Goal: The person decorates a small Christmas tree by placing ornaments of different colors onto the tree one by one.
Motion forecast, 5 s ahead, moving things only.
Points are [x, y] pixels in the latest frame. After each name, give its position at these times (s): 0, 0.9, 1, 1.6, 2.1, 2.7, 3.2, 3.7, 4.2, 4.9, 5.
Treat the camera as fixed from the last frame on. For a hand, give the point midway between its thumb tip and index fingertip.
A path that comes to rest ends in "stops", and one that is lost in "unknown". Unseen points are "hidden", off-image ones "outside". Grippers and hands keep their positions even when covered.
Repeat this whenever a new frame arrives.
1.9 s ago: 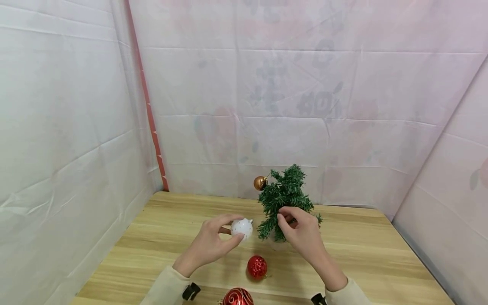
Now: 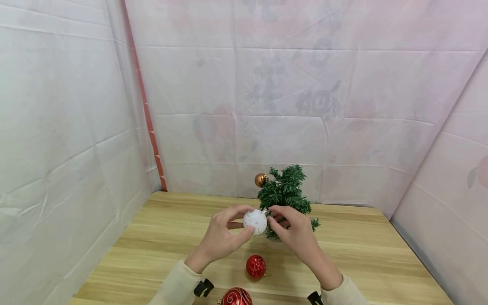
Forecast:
white ball ornament: [255, 222] [255, 224] [255, 224] [254, 225] [256, 229] [261, 236] [261, 237] [262, 237] [262, 233] [261, 227] [261, 226]
left hand: [259, 222] [259, 224] [258, 223] [258, 225] [262, 229] [266, 233] [269, 229] [271, 225] [271, 219] [271, 209] [271, 208]

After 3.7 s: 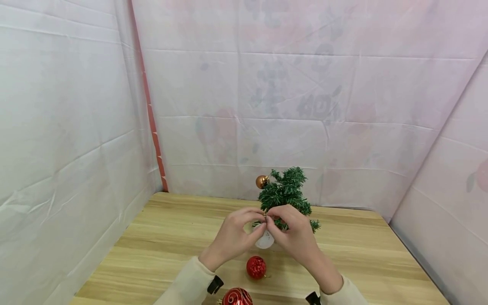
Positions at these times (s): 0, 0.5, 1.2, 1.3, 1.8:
white ball ornament: [264, 237] [263, 233] [263, 227] [262, 226] [262, 216]
left hand: [272, 225] [273, 219] [272, 210] [272, 208] [275, 201]
right hand: [273, 220] [275, 218] [278, 214] [278, 213] [278, 204]

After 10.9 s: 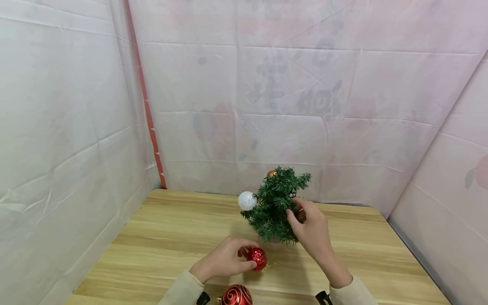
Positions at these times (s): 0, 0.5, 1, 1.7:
small red textured ball ornament: [256, 259] [264, 258] [272, 249] [284, 235]
small green Christmas tree: [278, 205] [281, 206] [284, 207] [288, 206]
left hand: [263, 261] [271, 259] [276, 249] [285, 234]

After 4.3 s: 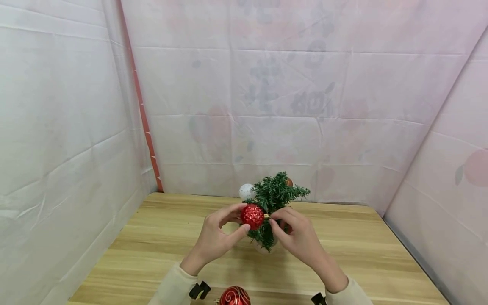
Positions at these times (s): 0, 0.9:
small red textured ball ornament: [253, 217] [260, 233]
left hand: [252, 217] [263, 234]

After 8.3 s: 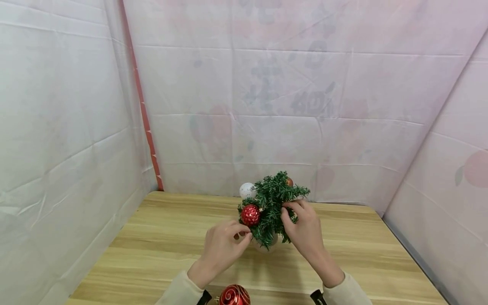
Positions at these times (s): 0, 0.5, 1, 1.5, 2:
left hand: [255, 237] [248, 255] [248, 286] [248, 300] [247, 304]

